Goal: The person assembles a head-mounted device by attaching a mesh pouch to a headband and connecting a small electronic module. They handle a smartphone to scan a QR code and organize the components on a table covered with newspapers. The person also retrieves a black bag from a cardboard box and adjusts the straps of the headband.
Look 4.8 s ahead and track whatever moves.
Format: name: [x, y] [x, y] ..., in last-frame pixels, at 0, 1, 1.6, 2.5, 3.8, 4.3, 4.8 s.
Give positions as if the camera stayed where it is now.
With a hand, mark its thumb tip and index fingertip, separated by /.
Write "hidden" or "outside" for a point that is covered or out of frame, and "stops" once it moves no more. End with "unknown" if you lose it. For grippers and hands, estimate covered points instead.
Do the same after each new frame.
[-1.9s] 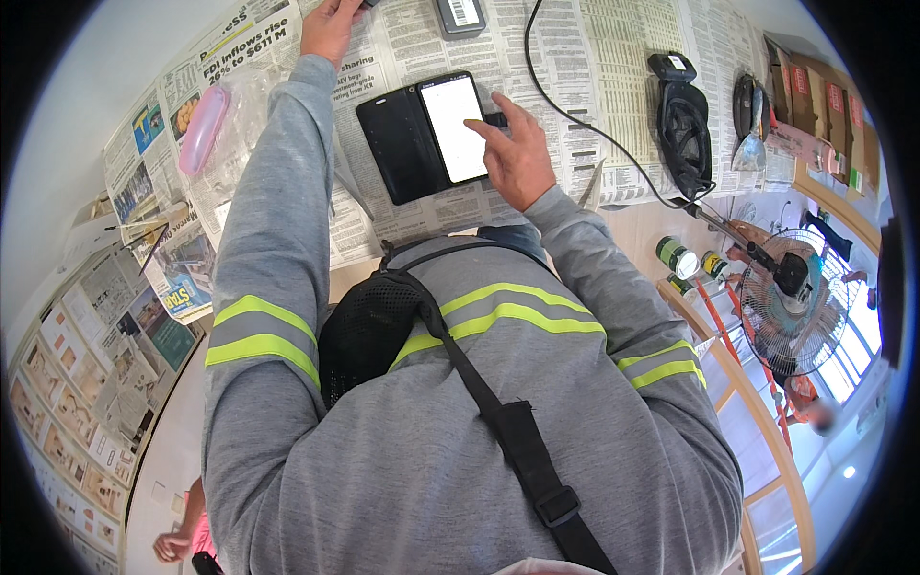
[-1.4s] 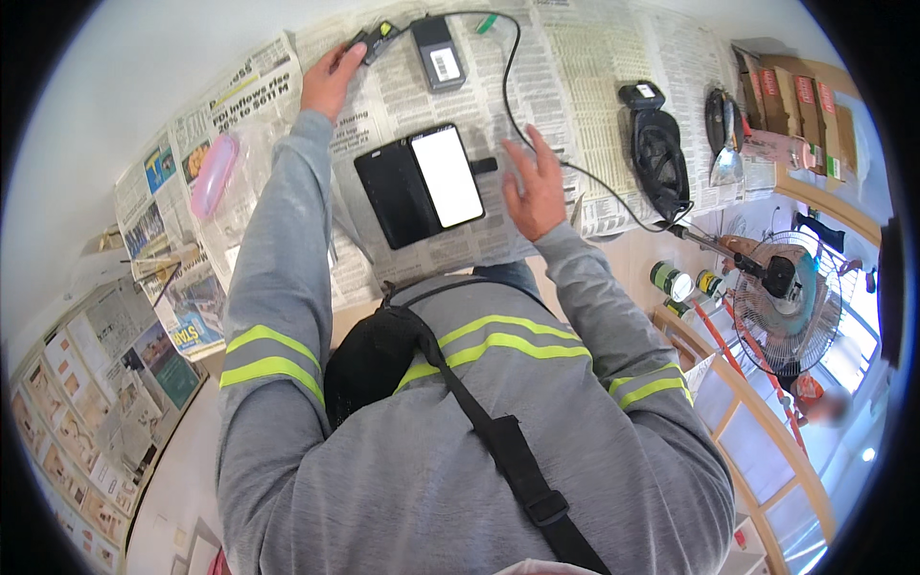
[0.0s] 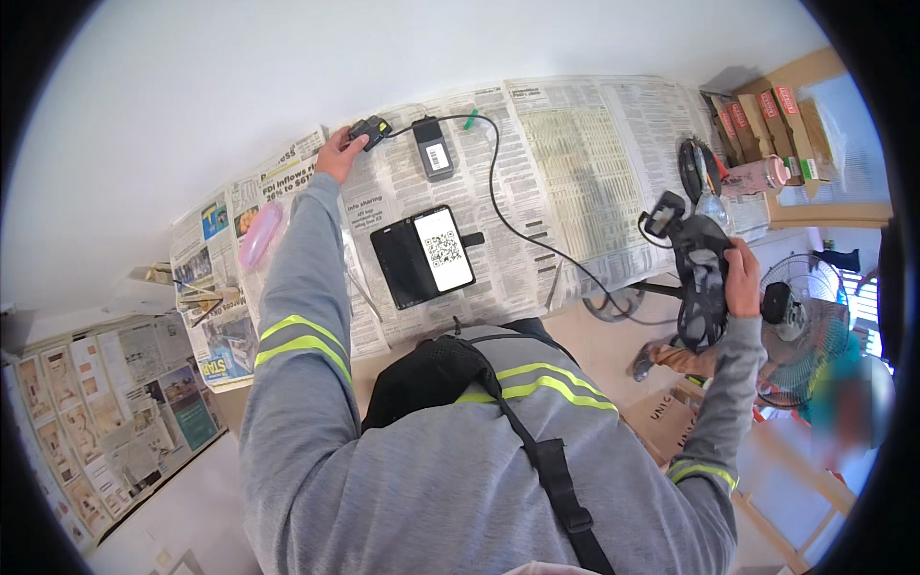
black mesh headband with camera: [697, 270] [744, 332] [837, 298] [517, 309] [468, 317] stops
strip of beige tape: hidden hidden [868, 180] [498, 243] [440, 272] [449, 265] [453, 264]
left hand: [367, 135]/[351, 127] [378, 174]/[357, 152] [530, 260]/[533, 234] [488, 292]/[507, 296] [393, 254]/[440, 258] [419, 278]/[418, 261] [414, 277]/[413, 262]
right hand: [717, 250]/[718, 241] [765, 315]/[783, 276] [878, 298]/[883, 271] [528, 286]/[528, 271] [498, 304]/[498, 282] [506, 302]/[509, 276] [507, 305]/[510, 278]

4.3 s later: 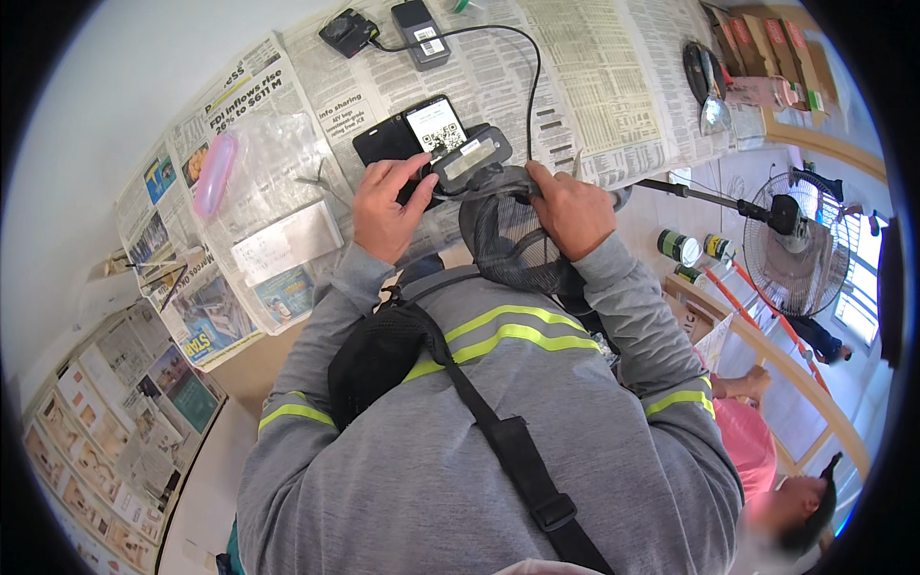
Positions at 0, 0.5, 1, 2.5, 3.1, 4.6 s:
strip of beige tape: [470, 160] [473, 159] [470, 154] [468, 165] [470, 162] [400, 194]
left hand: [429, 181]/[425, 160] [422, 180]/[420, 162] [455, 176]/[459, 149] [466, 174]/[466, 159] [471, 172]/[473, 153] [378, 182]/[380, 170]

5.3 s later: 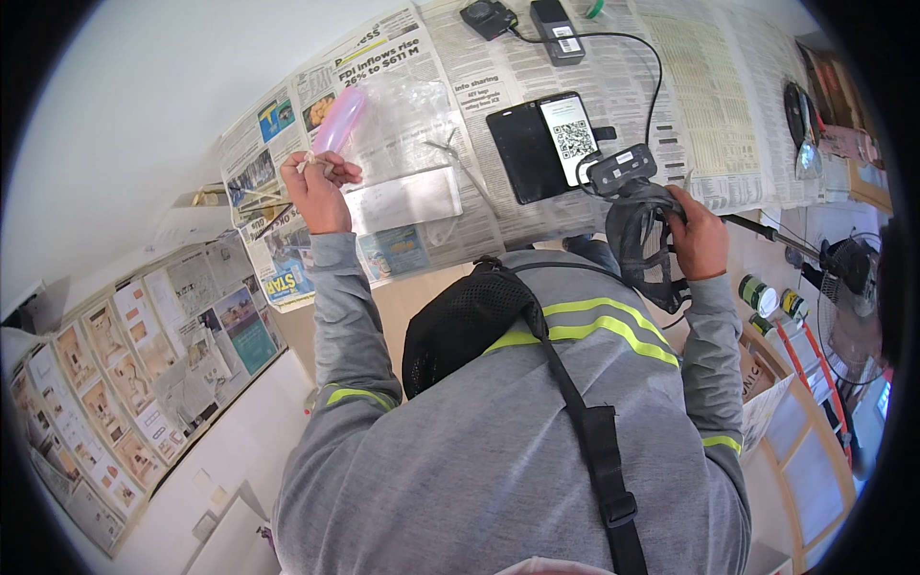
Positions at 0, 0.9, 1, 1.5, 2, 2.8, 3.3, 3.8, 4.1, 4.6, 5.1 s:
black mesh headband with camera: [640, 223] [656, 227] [653, 225] [601, 193] [596, 201] [589, 194] [589, 197] [591, 197] [593, 193] [686, 180] [603, 202]
left hand: [317, 160]/[310, 151] [327, 200]/[339, 204] [322, 216]/[325, 215] [308, 233]/[307, 239] [319, 234]/[316, 249] [322, 228]/[313, 227] [446, 180]/[446, 190] [531, 183]/[525, 178] [537, 181]/[534, 175] [548, 181]/[546, 175] [553, 197]/[543, 212]
right hand: [669, 211]/[670, 186] [682, 216]/[683, 188] [679, 214]/[681, 186] [628, 189]/[636, 165] [623, 196]/[629, 169] [613, 187]/[620, 161] [613, 190]/[623, 164] [614, 189]/[621, 162] [616, 185]/[626, 160] [702, 166]/[709, 150] [626, 183]/[627, 164]

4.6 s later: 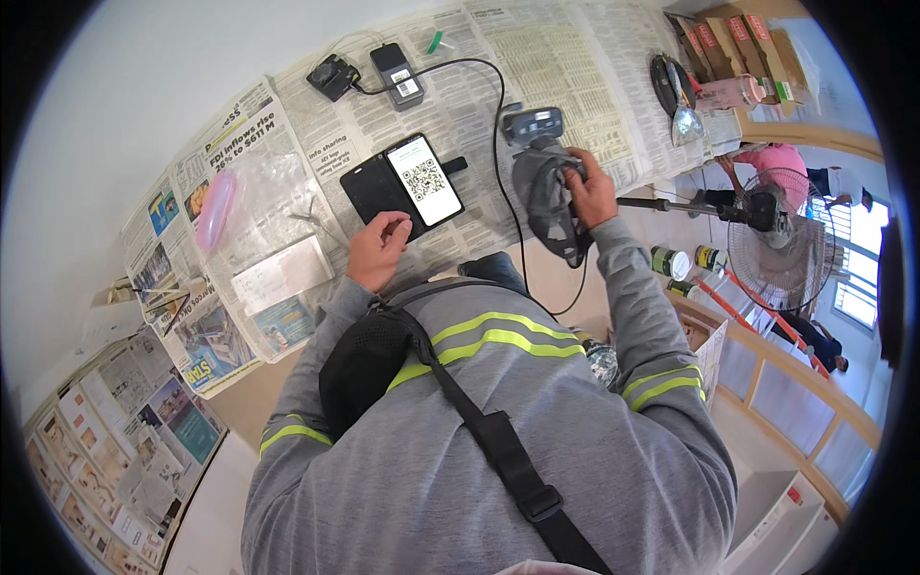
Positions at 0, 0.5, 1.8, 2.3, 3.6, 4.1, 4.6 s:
black mesh headband with camera: [548, 187] [463, 232] [602, 114] stops
food container in clear plastic bag: hidden hidden [805, 72] [792, 55] [700, 45] stops
cardboard box with fragile label and picture sticker: [769, 52] [769, 52] [769, 52] [769, 52] [769, 52] [787, 67] [791, 63]
left hand: [407, 226]/[407, 220] [416, 239]/[412, 256] [583, 157]/[577, 161] [592, 137]/[582, 134] [611, 119]/[603, 116] [742, 60]/[735, 53] [748, 61]/[742, 52]
right hand: [561, 169]/[566, 151] [483, 209]/[483, 189] [801, 90]/[796, 97] [796, 70]/[787, 67] [703, 29]/[713, 12] [785, 59]/[792, 45] [810, 74]/[808, 66]

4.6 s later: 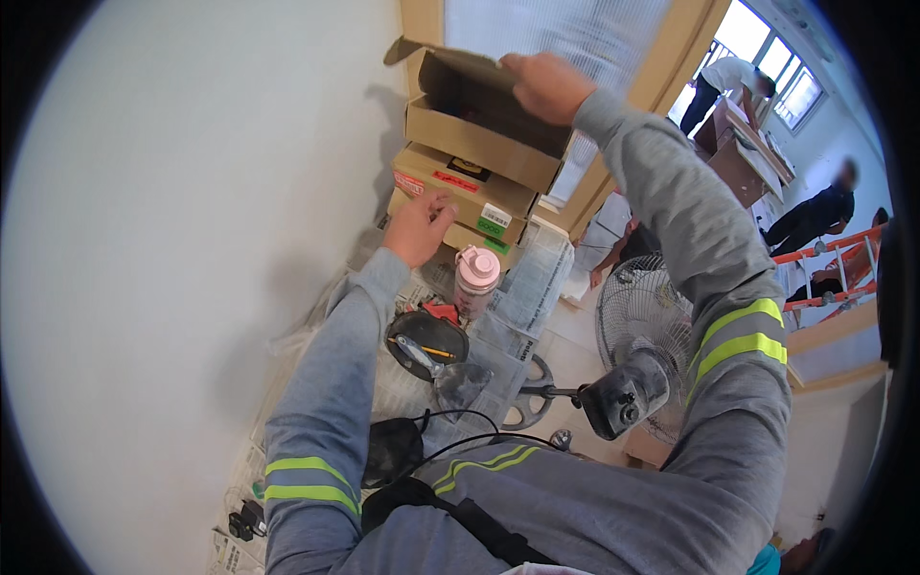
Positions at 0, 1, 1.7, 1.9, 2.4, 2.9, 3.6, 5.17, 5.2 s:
cardboard box with fragile label and picture sticker: [486, 122] [465, 145] [469, 155] [471, 154] [482, 159] [482, 154] stops
black mesh waist bag: hidden hidden [484, 168] [490, 165] [420, 96] [175, 99] [219, 252] [349, 291] [349, 291]
black mesh waist bag: hidden hidden hidden hidden [480, 168] [480, 168] [480, 168] [187, 23] [195, 19]
left hand: [452, 210]/[446, 197] [429, 192]/[434, 197] [469, 144]/[462, 132] [486, 183]/[475, 163] [339, 61]/[333, 60] [231, 113]/[212, 75] [183, 164]/[176, 161] outside outside
right hand: [519, 88]/[509, 74] [492, 136]/[460, 100] [526, 111]/[497, 78] [529, 98]/[500, 68] [527, 93]/[497, 62] [523, 97]/[494, 64] [523, 103]/[493, 71] [524, 80]/[499, 53] [526, 79]/[502, 51]

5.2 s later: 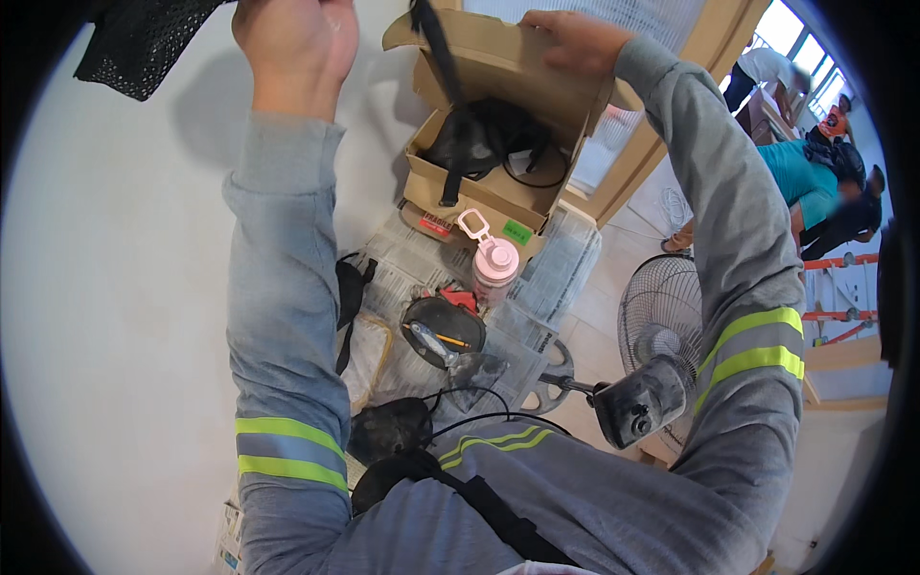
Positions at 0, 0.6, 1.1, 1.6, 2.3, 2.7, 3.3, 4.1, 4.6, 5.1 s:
black mesh waist bag: [349, 292] [349, 292] [349, 292] [349, 292] [349, 292] [307, 331] [170, 436] outside outside outside
black mesh waist bag: [147, 37] [521, 134] [499, 151] [509, 156] [497, 147] hidden hidden hidden hidden hidden
left hand: outside [492, 110]/[483, 103] [435, 203]/[434, 165] [471, 182]/[502, 145] [499, 208]/[508, 163] [279, 317]/[271, 314] [154, 434]/[157, 440] [139, 527]/[144, 539] outside outside
right hand: [549, 58]/[523, 27] [552, 56]/[529, 28] [547, 63]/[524, 34] [548, 60]/[527, 31] [545, 113]/[516, 73] [488, 159]/[458, 111] [211, 280]/[217, 262] [419, 449]/[423, 426] outside outside

